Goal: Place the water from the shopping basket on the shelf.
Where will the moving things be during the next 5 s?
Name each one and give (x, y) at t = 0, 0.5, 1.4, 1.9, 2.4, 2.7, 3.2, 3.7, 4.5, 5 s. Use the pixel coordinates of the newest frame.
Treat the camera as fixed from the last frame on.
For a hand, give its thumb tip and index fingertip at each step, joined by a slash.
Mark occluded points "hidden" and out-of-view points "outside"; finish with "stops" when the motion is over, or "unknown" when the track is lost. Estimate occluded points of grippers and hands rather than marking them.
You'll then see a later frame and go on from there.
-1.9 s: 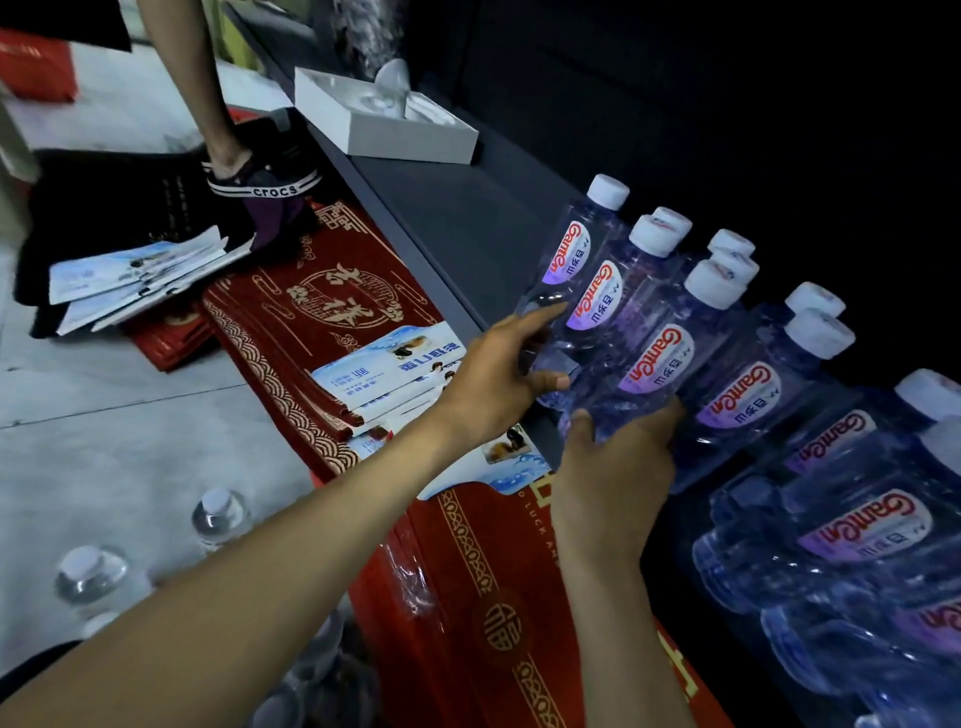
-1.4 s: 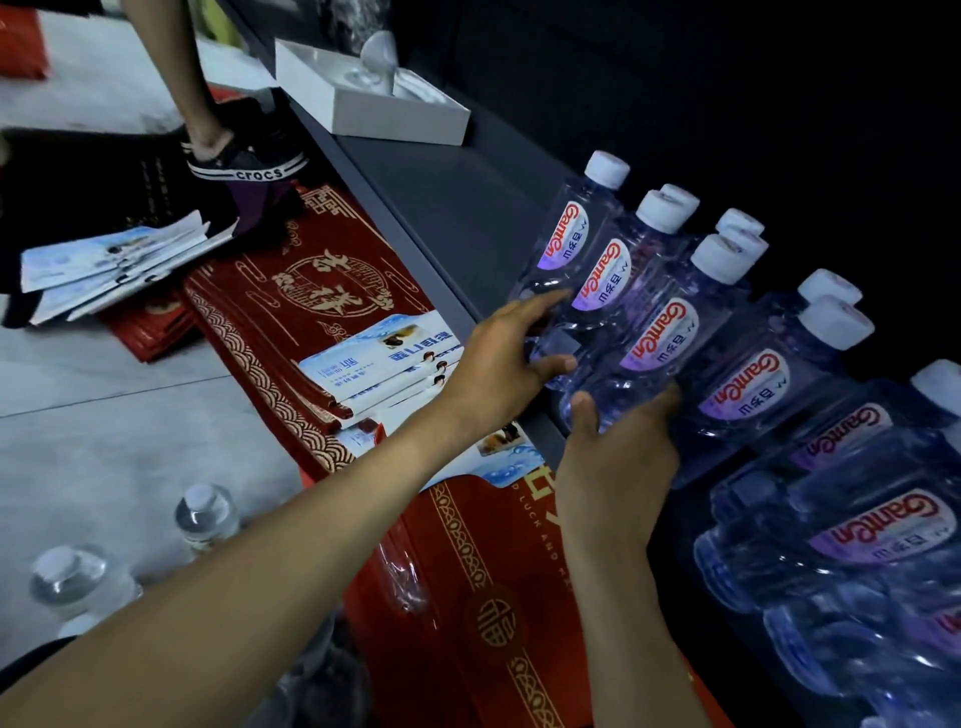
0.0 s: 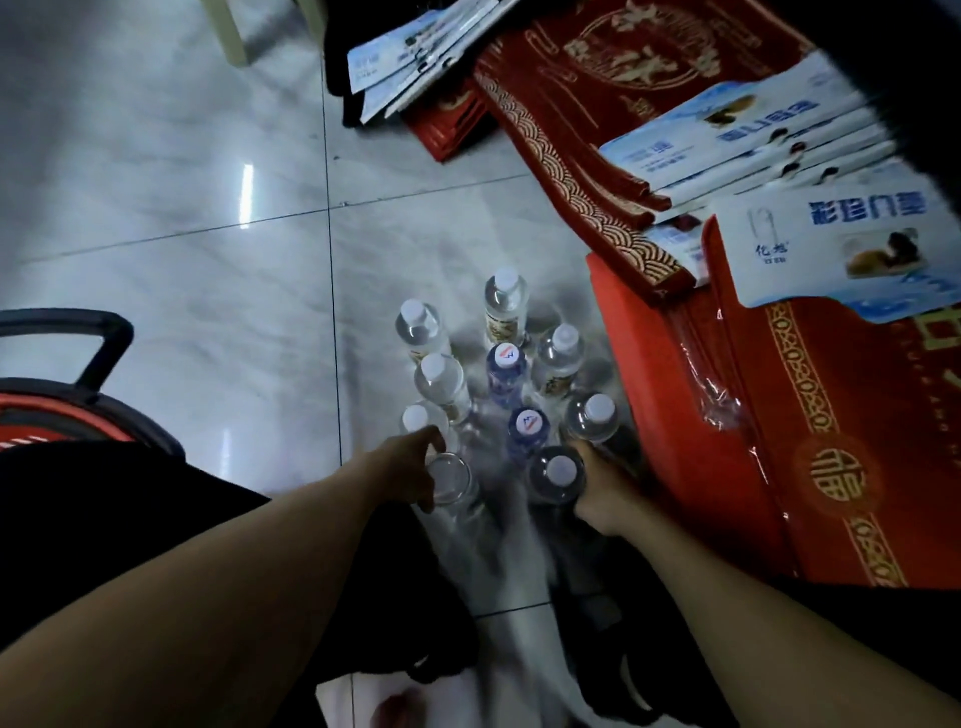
clear bottle with cream floral label: (451, 483) (467, 477) (557, 495) hidden hidden hidden hidden hidden hidden hidden
clear bottle with cream floral label: (556, 477) (545, 485) (613, 522) outside hidden hidden hidden hidden hidden hidden
left hand: (433, 505)/(440, 454) (469, 517)/(471, 454) (546, 508)/(562, 482) (937, 451)/(854, 411) unknown
right hand: (567, 501)/(557, 436) (532, 541)/(541, 470) (586, 548)/(595, 509) outside/(854, 487) unknown

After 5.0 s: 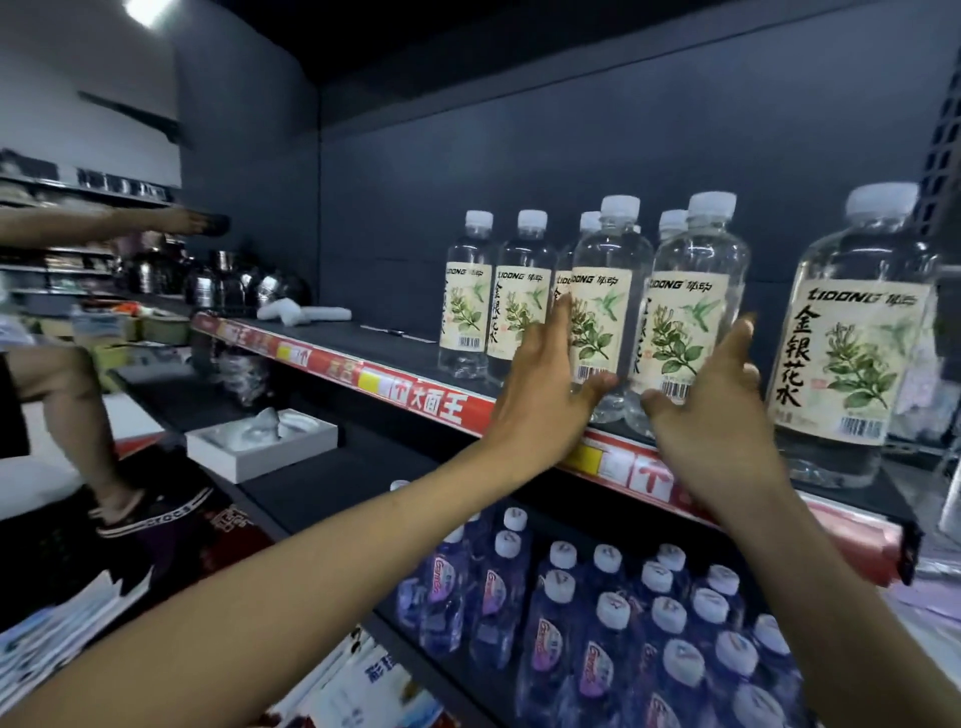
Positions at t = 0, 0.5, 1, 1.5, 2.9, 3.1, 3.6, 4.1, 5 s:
clear bottle with cream floral label: (688, 315) hidden hidden hidden hidden hidden hidden (678, 341) (678, 341)
clear bottle with cream floral label: hidden hidden hidden outside outside outside (234, 724) (353, 342) (457, 295)
clear bottle with cream floral label: outside outside outside outside outside outside (329, 695) (438, 353) (506, 295)
left hand: (618, 372)/(569, 287) (299, 644)/(290, 550) outside outside outside outside outside/(246, 650) (363, 340)/(373, 310) (467, 299)/(465, 280)
right hand: (647, 386)/(755, 305) (377, 605)/(397, 511) outside outside outside outside outside/(315, 630) (416, 329)/(444, 294) (481, 283)/(553, 224)

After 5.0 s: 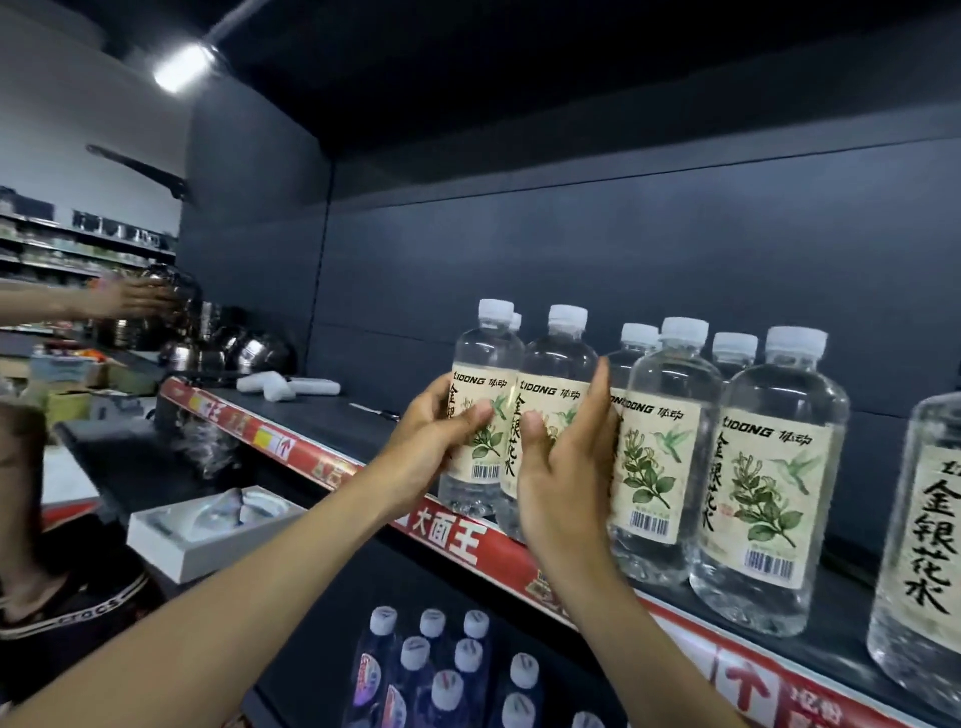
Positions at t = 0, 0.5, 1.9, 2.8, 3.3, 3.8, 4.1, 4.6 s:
left hand: (492, 411)/(487, 385) (505, 462)/(475, 381) (365, 602)/(357, 518) outside outside outside outside outside
right hand: (520, 403)/(609, 344) (502, 479)/(608, 382) (451, 636)/(454, 547) outside outside outside outside outside

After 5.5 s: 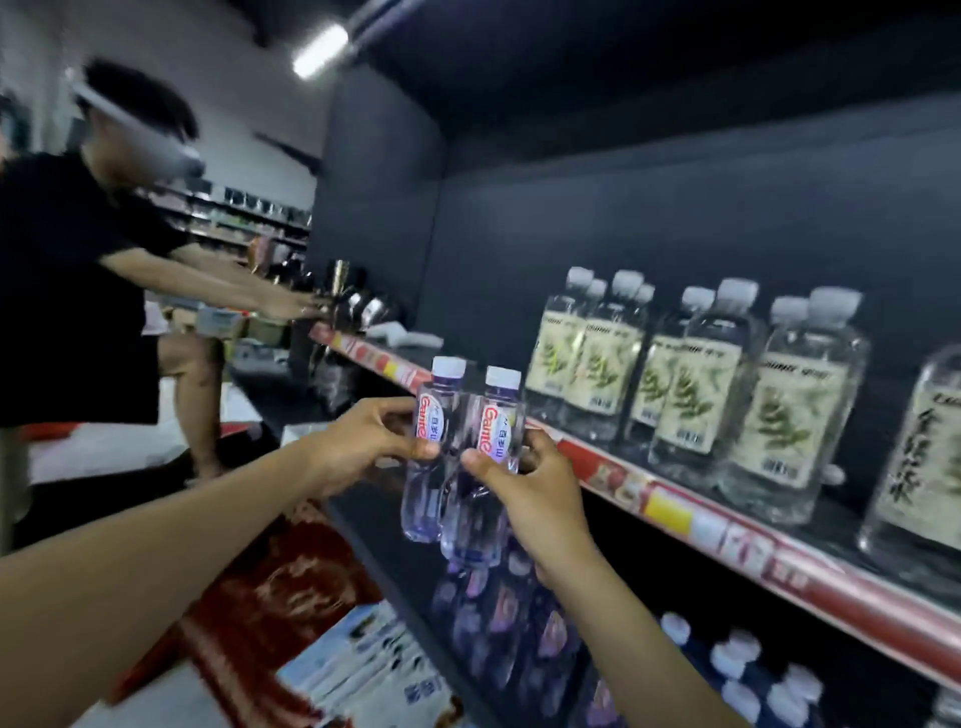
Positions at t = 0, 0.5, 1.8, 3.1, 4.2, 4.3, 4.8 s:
small purple Ganten bottle: (432, 450) (495, 480) (554, 669) (558, 676) hidden hidden hidden
small purple Ganten bottle: (483, 465) (542, 505) (598, 708) (588, 715) hidden hidden hidden
left hand: (448, 466)/(450, 424) (497, 491)/(508, 453) (558, 694)/(555, 642) outside/(506, 675) outside outside outside
right hand: (464, 453)/(491, 437) (524, 487)/(553, 474) (569, 709)/(626, 691) outside outside outside outside

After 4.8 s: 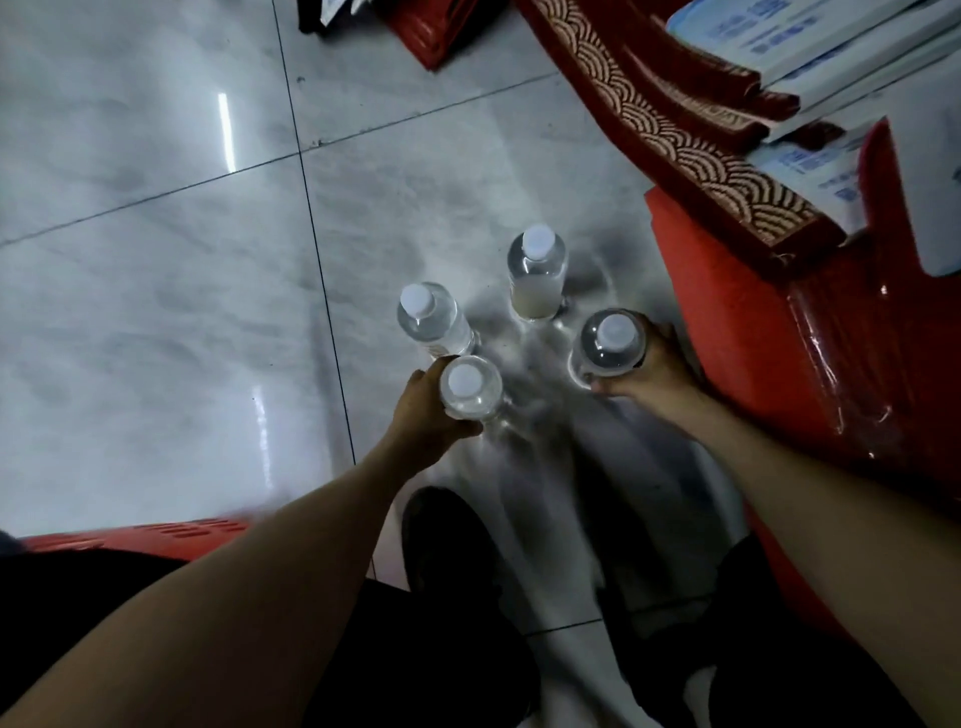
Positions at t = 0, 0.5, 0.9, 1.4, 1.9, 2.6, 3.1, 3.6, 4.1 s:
clear bottle with cream floral label: (470, 389) (518, 402) (636, 377) hidden hidden hidden hidden hidden hidden
clear bottle with cream floral label: (608, 347) (595, 406) (824, 421) hidden hidden hidden hidden hidden hidden
left hand: (489, 430)/(470, 366) (510, 447)/(525, 386) (613, 423)/(645, 342) unknown
right hand: (586, 380)/(602, 319) (565, 445)/(569, 393) (759, 433)/(772, 350) unknown

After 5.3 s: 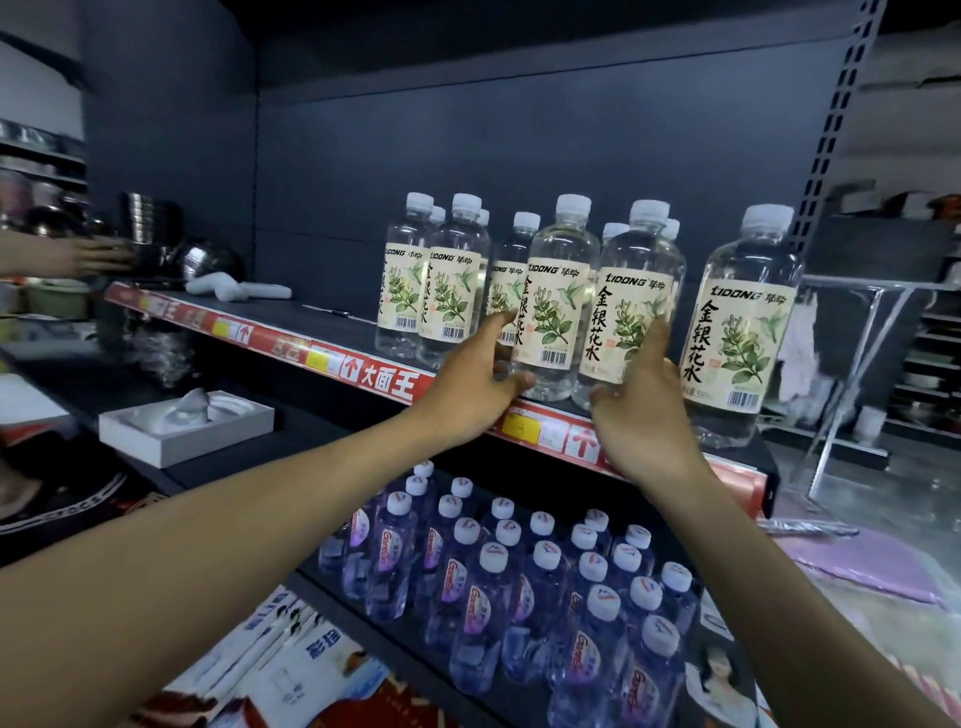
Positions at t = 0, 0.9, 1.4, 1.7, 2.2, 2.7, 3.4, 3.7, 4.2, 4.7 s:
clear bottle with cream floral label: outside outside outside outside outside outside outside (104, 541) (366, 323) (400, 287)
clear bottle with cream floral label: outside outside outside outside outside outside (102, 660) (230, 524) (452, 338) (467, 295)
left hand: (534, 371)/(515, 305) outside outside outside outside outside outside/(7, 650) (125, 520)/(131, 465) (370, 302)/(371, 266) (409, 271)/(408, 241)
right hand: (597, 394)/(661, 304) (215, 698)/(227, 608) outside outside outside outside (96, 660)/(104, 636) (232, 507)/(230, 484) (441, 293)/(493, 266) (459, 260)/(511, 253)

